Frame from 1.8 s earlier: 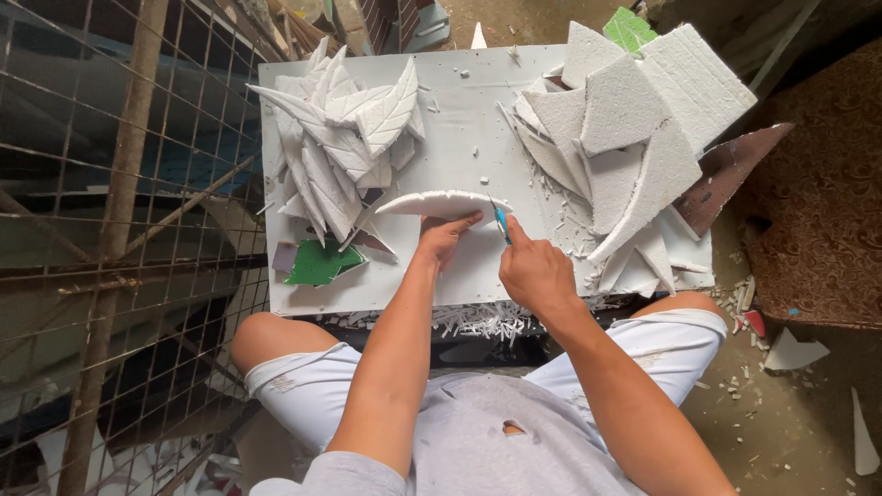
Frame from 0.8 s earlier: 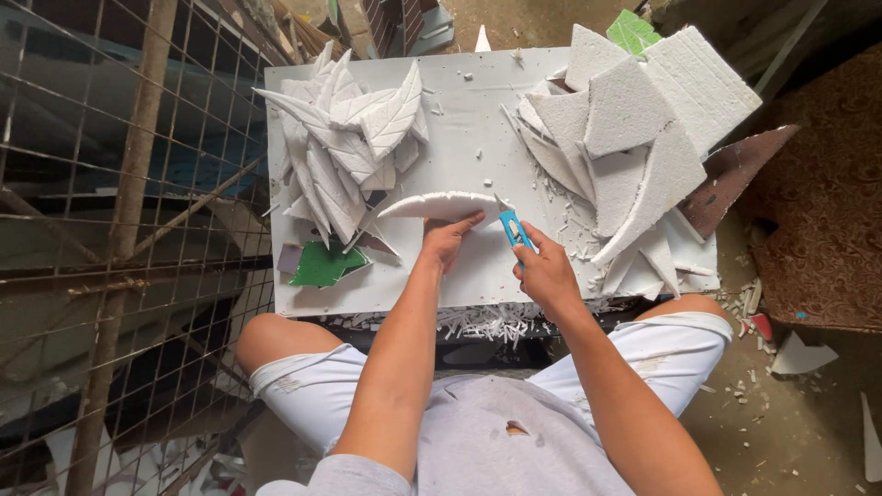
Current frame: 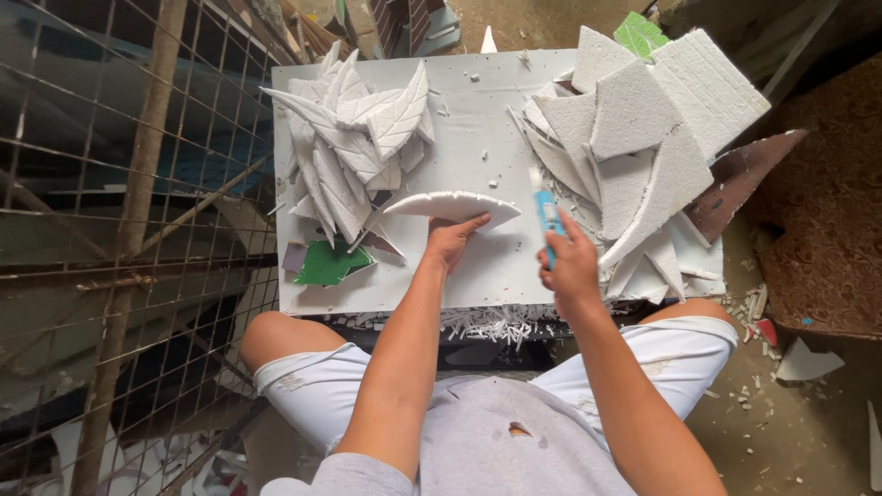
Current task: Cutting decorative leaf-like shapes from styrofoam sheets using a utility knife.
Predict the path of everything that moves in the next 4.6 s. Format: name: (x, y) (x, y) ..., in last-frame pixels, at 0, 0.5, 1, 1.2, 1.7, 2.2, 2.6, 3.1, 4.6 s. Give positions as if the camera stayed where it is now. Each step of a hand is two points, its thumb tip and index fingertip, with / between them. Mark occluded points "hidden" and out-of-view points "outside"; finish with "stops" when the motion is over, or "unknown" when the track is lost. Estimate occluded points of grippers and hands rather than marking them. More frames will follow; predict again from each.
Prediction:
curved white styrofoam leaf piece: (452, 205) (473, 202) (544, 177) (550, 171) (504, 183) (458, 184) (456, 184) (458, 184) (463, 183)
blue utility knife: (549, 219) (535, 203) (593, 208) (602, 205) (550, 214) (527, 218) (504, 211) (500, 210) (490, 204)
left hand: (494, 219)/(467, 201) (499, 222)/(487, 209) (492, 153)/(488, 143) (516, 210)/(511, 180) (507, 216)/(490, 187) (441, 195)/(449, 176) (441, 190)/(450, 173) (447, 194)/(454, 177) (450, 192)/(455, 180)
right hand: (549, 229)/(555, 209) (532, 221)/(531, 214) (558, 223)/(576, 232) (564, 222)/(583, 232) (516, 234)/(534, 241) (530, 239)/(530, 226) (506, 232)/(506, 207) stops

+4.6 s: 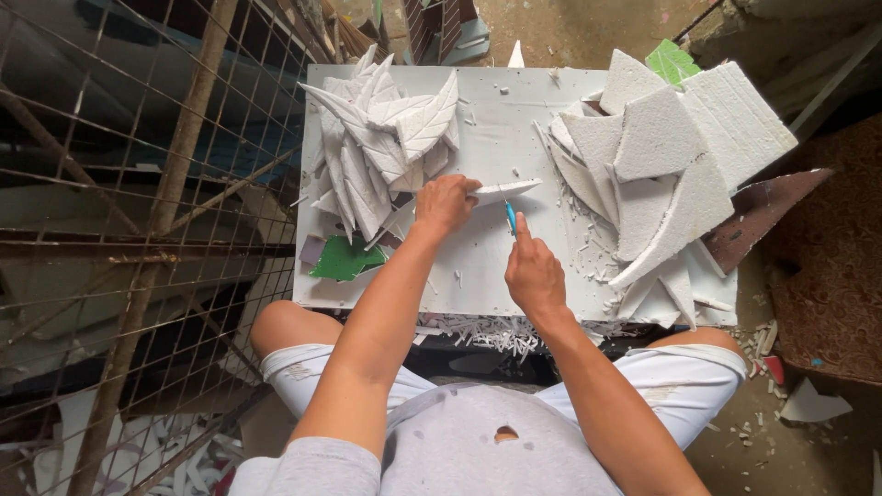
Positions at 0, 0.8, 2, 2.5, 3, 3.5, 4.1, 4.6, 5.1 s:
blue utility knife: (511, 216) (511, 218) (558, 225) (519, 222) (516, 224) (513, 221) (508, 215) (502, 214) (501, 213)
right hand: (520, 248)/(520, 218) (522, 250)/(521, 220) (560, 248)/(565, 219) (525, 242)/(524, 214) (521, 245)/(521, 217) (518, 240)/(516, 213) (519, 246)/(511, 211) stops

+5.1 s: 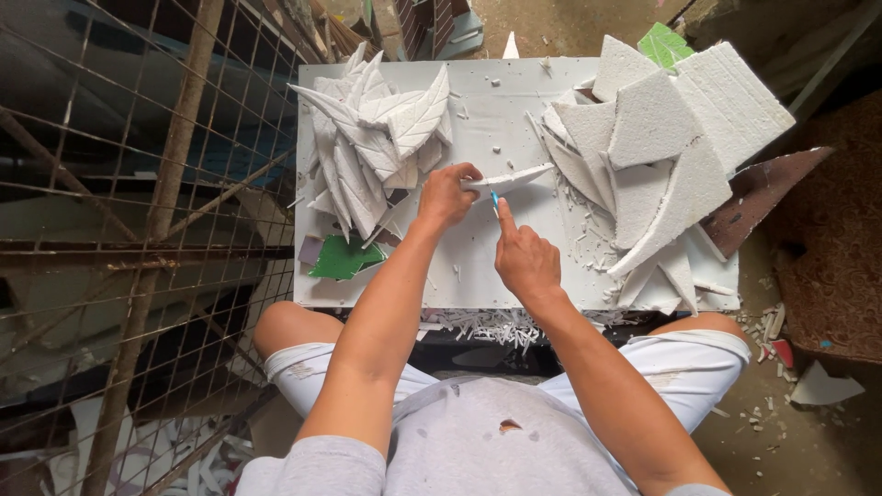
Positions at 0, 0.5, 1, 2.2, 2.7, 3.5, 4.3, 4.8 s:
curved white styrofoam leaf piece: (493, 182) (491, 180) (500, 179) (500, 179) (501, 179) (499, 177) (498, 173) (548, 225)
blue utility knife: (496, 205) (565, 217) (543, 217) (493, 218) (490, 215) (484, 213) (496, 189) (592, 220)
left hand: (475, 196)/(480, 178) (468, 191)/(472, 172) (473, 197)/(472, 177) (464, 201)/(464, 186) (465, 202)/(465, 186) (466, 201)/(466, 187) (466, 201)/(463, 186) (529, 267)/(523, 250)
right hand: (509, 236)/(504, 205) (562, 236)/(567, 210) (543, 241)/(548, 205) (499, 241)/(497, 209) (495, 237)/(493, 205) (499, 243)/(489, 211) (511, 229)/(505, 185) (552, 235)/(573, 237)

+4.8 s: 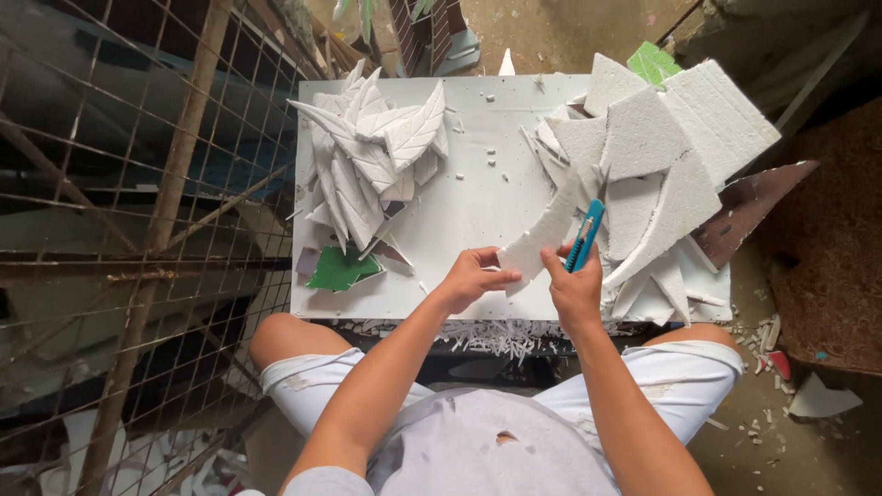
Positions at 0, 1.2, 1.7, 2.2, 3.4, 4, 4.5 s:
curved white styrofoam leaf piece: (543, 237) (496, 222) (494, 213) stops
blue utility knife: (586, 233) (529, 198) (528, 186) (517, 200) (490, 185) (491, 194) (495, 206)
left hand: (525, 279)/(519, 262) (502, 277)/(490, 219) (494, 264)/(488, 221) (486, 253)/(488, 219) (492, 255)/(487, 219) stops
right hand: (547, 247)/(568, 249) (509, 225)/(522, 219) (508, 214)/(522, 206) (516, 219)/(518, 200) (499, 208)/(498, 186) (501, 217)/(501, 198) (504, 231)/(506, 209)

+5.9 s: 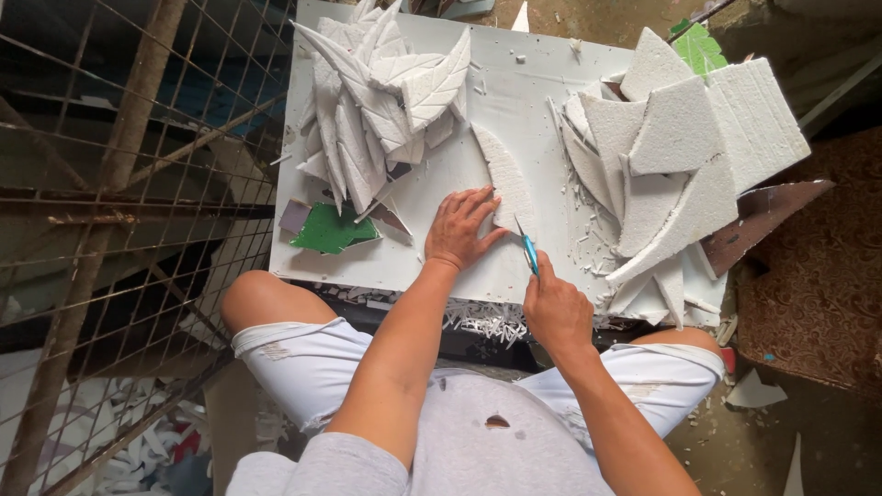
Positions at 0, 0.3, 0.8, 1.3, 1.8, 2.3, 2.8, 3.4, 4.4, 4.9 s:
blue utility knife: (529, 252) (532, 267) (544, 206) (506, 160) (505, 160) (505, 162) (516, 185) (525, 211) (533, 263) (558, 280)
right hand: (536, 282)/(539, 255) (538, 295)/(540, 271) (546, 231)/(545, 204) (514, 180)/(511, 157) (514, 179)/(511, 159) (515, 185)/(514, 166) (527, 208)/(527, 189) (534, 235)/(536, 217) (537, 289)/(542, 269) (557, 304)/(560, 283)

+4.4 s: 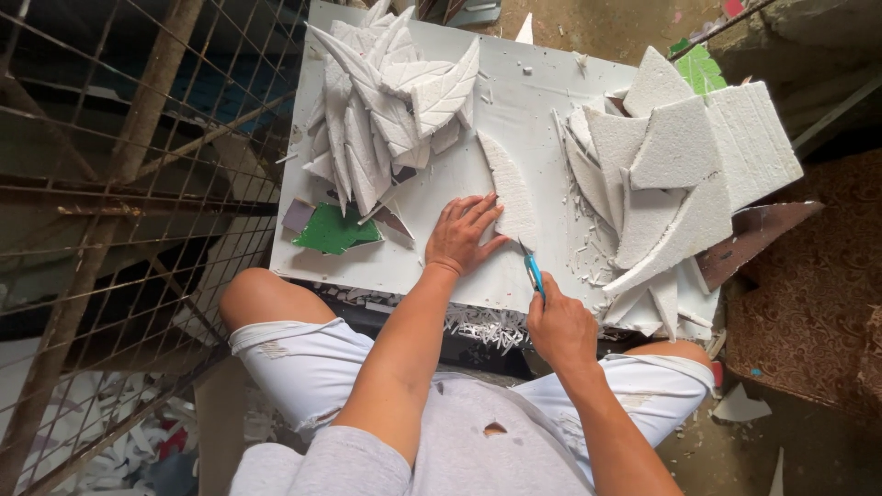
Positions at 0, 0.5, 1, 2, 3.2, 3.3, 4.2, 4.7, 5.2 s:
blue utility knife: (533, 271) (558, 290) (554, 212) (539, 199) (528, 176) (529, 176) (530, 180) (530, 185) (530, 189)
left hand: (504, 237)/(501, 209) (504, 239)/(500, 210) (499, 244)/(502, 211) (488, 245)/(500, 208) (495, 243)/(504, 206) stops
right hand: (537, 297)/(542, 278) (557, 313)/(559, 292) (554, 233)/(549, 228) (540, 214)/(543, 198) (532, 191)/(532, 174) (533, 190)/(534, 174) (531, 197)/(533, 179) (533, 202)/(533, 183) (533, 206)/(535, 188)

